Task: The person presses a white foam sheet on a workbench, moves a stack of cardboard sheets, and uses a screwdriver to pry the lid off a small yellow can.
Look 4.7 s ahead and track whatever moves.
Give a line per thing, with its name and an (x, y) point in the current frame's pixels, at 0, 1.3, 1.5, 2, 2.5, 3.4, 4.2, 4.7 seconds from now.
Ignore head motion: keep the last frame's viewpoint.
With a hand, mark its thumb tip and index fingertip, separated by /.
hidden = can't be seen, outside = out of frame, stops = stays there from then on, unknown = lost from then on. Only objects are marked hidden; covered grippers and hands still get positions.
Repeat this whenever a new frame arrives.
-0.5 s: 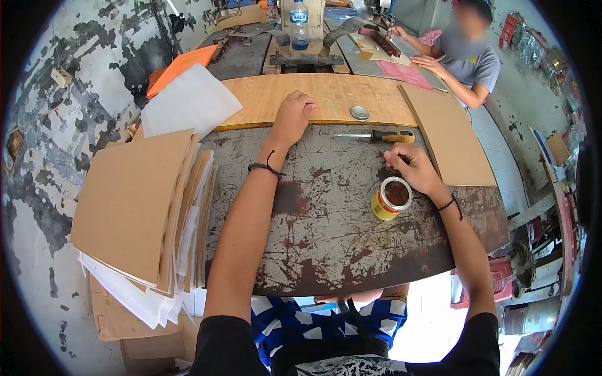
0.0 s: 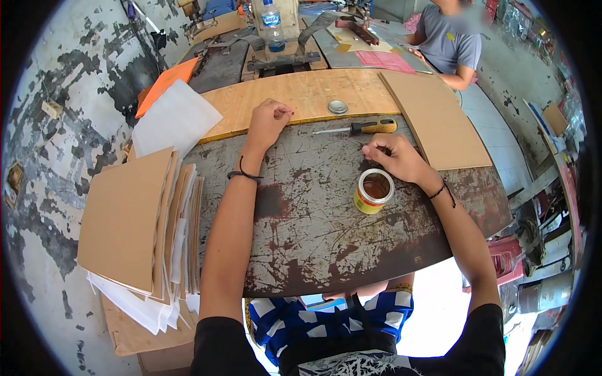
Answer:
small yellow can: (373, 192) (371, 182) (368, 183) (373, 189) (376, 190) (375, 188) (378, 192) (391, 192)
left hand: (288, 113)/(290, 111) (363, 194)/(365, 171) (363, 189)/(361, 172) (367, 198)/(366, 179) (374, 201)/(372, 179) (370, 201)/(372, 173) (383, 205)/(373, 170) (396, 211)/(376, 173)
right hand: (365, 150)/(372, 156) (382, 161)/(375, 151) (381, 157)/(380, 151) (376, 166)/(375, 158) (377, 169)/(378, 158) (373, 169)/(375, 159) (379, 172)/(378, 162) (384, 180)/(378, 168)

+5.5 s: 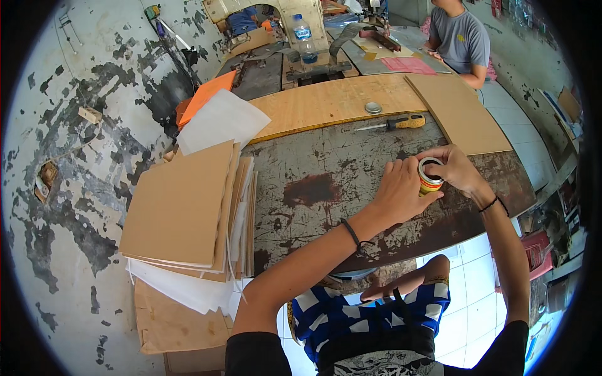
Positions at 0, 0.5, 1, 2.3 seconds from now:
small yellow can: (430, 177) (429, 176) (422, 177) (416, 178)
left hand: (437, 198)/(414, 166) (436, 197)/(414, 168) (428, 196)/(416, 172) (419, 197)/(410, 166)

